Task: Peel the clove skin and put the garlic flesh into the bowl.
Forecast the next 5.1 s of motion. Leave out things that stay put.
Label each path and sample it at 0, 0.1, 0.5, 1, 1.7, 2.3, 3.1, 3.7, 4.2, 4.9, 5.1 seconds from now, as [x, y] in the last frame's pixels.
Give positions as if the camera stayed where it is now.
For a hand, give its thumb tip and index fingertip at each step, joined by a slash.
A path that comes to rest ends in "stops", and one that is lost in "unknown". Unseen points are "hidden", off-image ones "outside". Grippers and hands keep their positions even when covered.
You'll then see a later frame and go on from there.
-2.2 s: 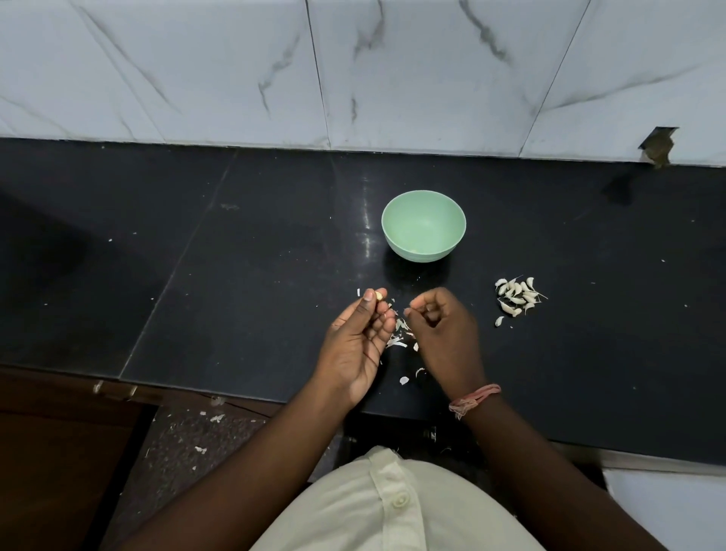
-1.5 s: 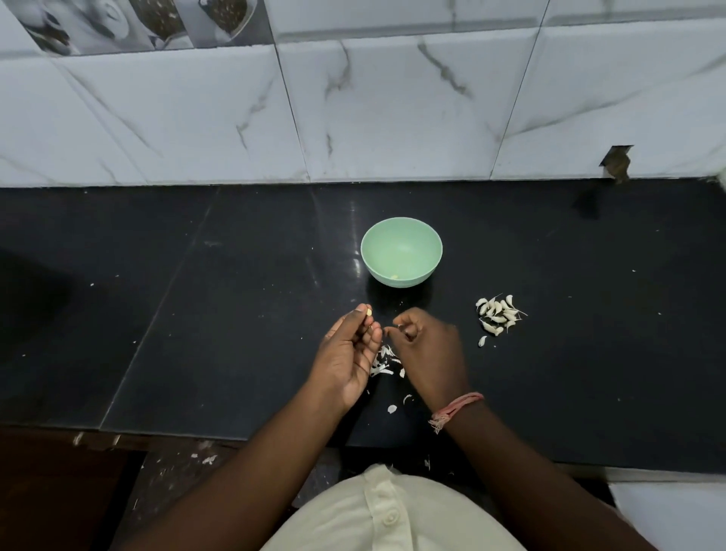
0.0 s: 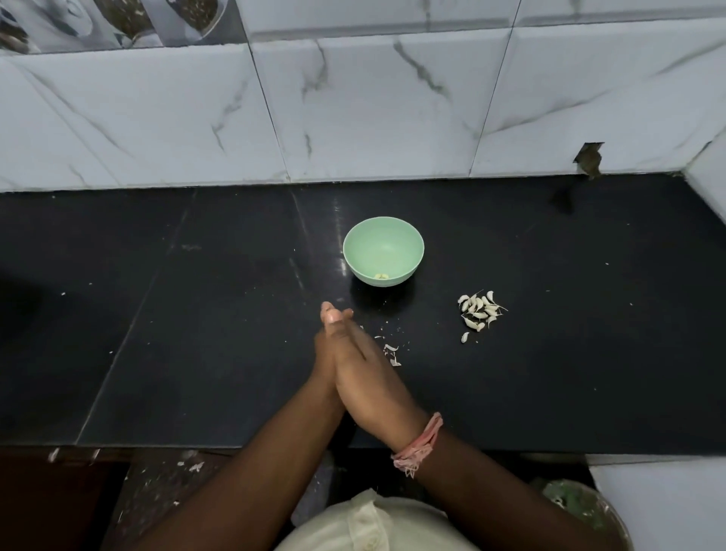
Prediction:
garlic clove with white skin: [465, 336] [465, 336] [465, 336] [467, 327] [470, 313] [412, 314] [385, 314] [376, 322] [372, 326] [353, 336] [356, 337]
right hand: [332, 317]/[325, 303] [344, 319]/[338, 301] [389, 315]/[388, 298] [450, 334]/[442, 331] [482, 315]/[472, 318] [421, 314]/[416, 310] [394, 316]/[388, 316] [379, 324]/[375, 332] [380, 330]/[372, 334] [391, 327]/[389, 347] [384, 337]/[383, 340]

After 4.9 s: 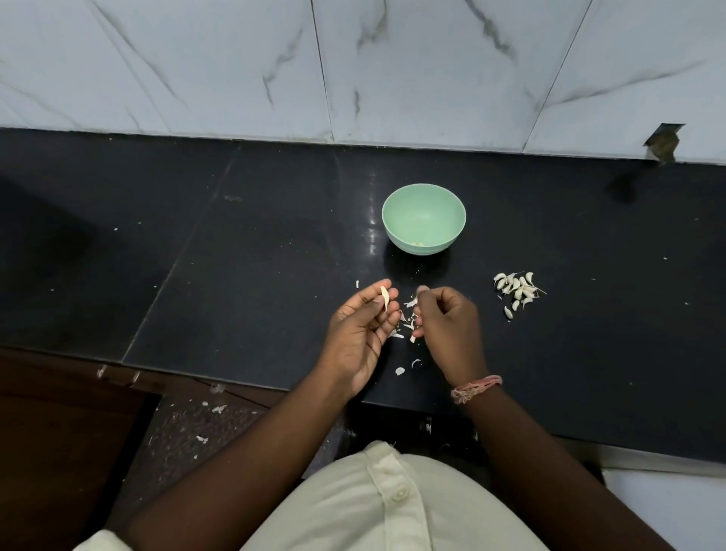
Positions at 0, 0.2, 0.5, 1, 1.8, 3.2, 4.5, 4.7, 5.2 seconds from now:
garlic clove with white skin: [385, 295] [387, 297] [389, 298] [398, 303] [402, 301] [395, 304] stops
left hand: [382, 300]/[389, 285] [388, 305]/[393, 292] [388, 307]/[388, 296] [391, 302]/[385, 289] [395, 301]/[394, 291] [390, 305]/[390, 290] [389, 310]/[388, 298] stops
right hand: [424, 292]/[419, 311] [415, 302]/[414, 304] [412, 298]/[406, 294] [405, 303]/[401, 307] [407, 308]/[407, 315] [405, 303]/[400, 298] [417, 297]/[415, 306] [417, 307]/[417, 301] [405, 309]/[398, 305]

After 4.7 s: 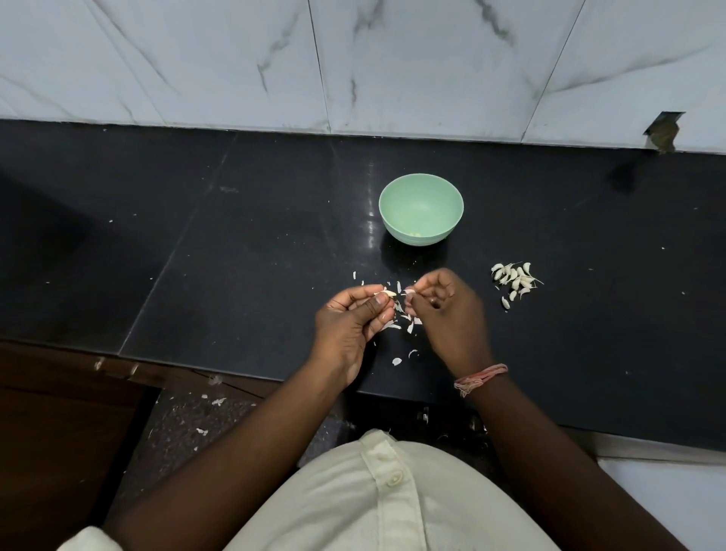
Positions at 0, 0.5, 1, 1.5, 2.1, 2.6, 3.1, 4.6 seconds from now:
left hand: [384, 301]/[383, 291] [387, 299]/[385, 290] [391, 297]/[389, 288] [390, 296]/[390, 288] [388, 298]/[395, 285] [378, 290]/[382, 280] [380, 291]/[381, 291] [388, 289]/[400, 292]
right hand: [414, 297]/[414, 291] [402, 299]/[395, 294] [404, 298]/[396, 292] [404, 299]/[396, 305] [404, 297]/[393, 296] [426, 291]/[409, 292] [398, 300]/[392, 290] [415, 289]/[408, 289]

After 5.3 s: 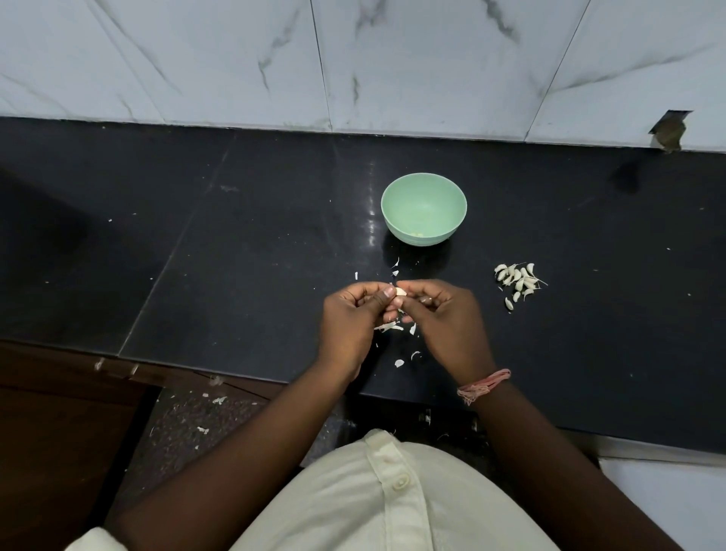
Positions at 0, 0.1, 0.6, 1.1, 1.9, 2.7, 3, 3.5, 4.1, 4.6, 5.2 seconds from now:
right hand: [403, 300]/[399, 286] [407, 297]/[402, 289] [411, 290]/[397, 285] [407, 291]/[398, 287] [405, 299]/[400, 305] [412, 298]/[411, 302] [409, 299]/[407, 305] [406, 305]/[410, 312] [412, 302]/[411, 306] [426, 295]/[411, 288] [408, 301]/[404, 303]

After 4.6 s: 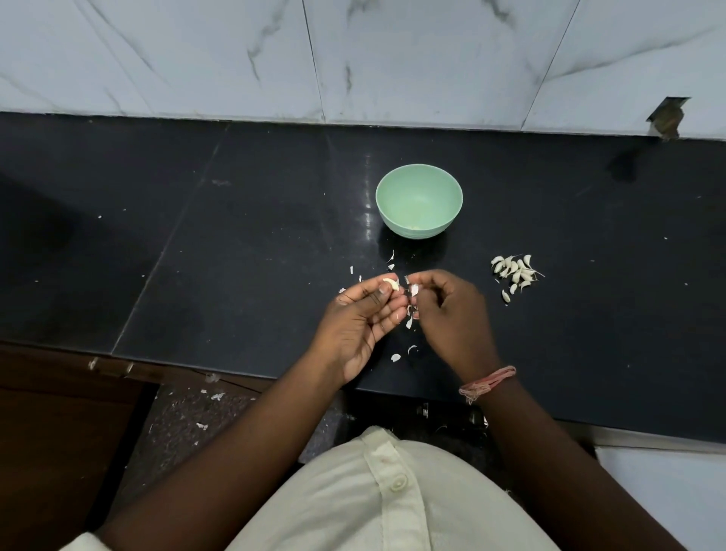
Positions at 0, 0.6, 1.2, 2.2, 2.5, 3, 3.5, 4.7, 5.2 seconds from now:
right hand: [422, 288]/[406, 282] [404, 295]/[399, 297] [405, 295]/[403, 299] [410, 285]/[406, 282] [401, 291]/[395, 291] [400, 293]/[396, 298] [403, 301]/[403, 304] [433, 286]/[415, 288] [412, 290]/[400, 280]

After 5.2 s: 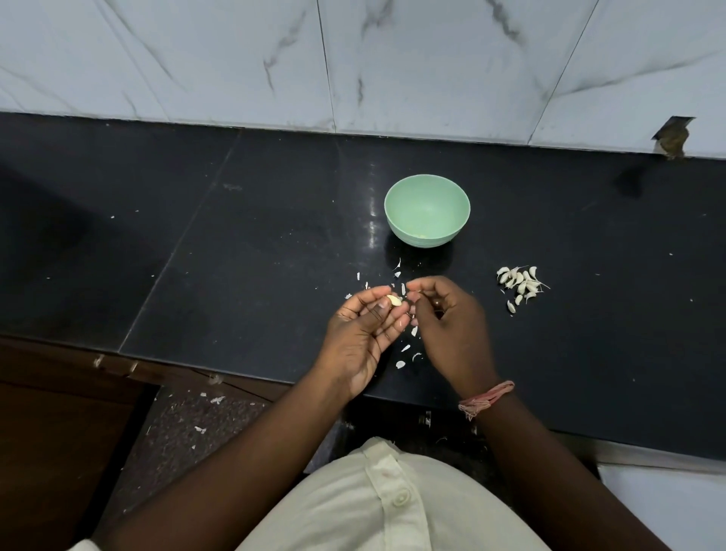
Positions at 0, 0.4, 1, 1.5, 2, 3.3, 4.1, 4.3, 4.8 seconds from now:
right hand: [419, 297]/[408, 287] [401, 307]/[396, 302] [405, 298]/[401, 305] [402, 297]/[392, 299] [402, 292]/[398, 294] [408, 299]/[392, 283] [400, 299]/[403, 276] stops

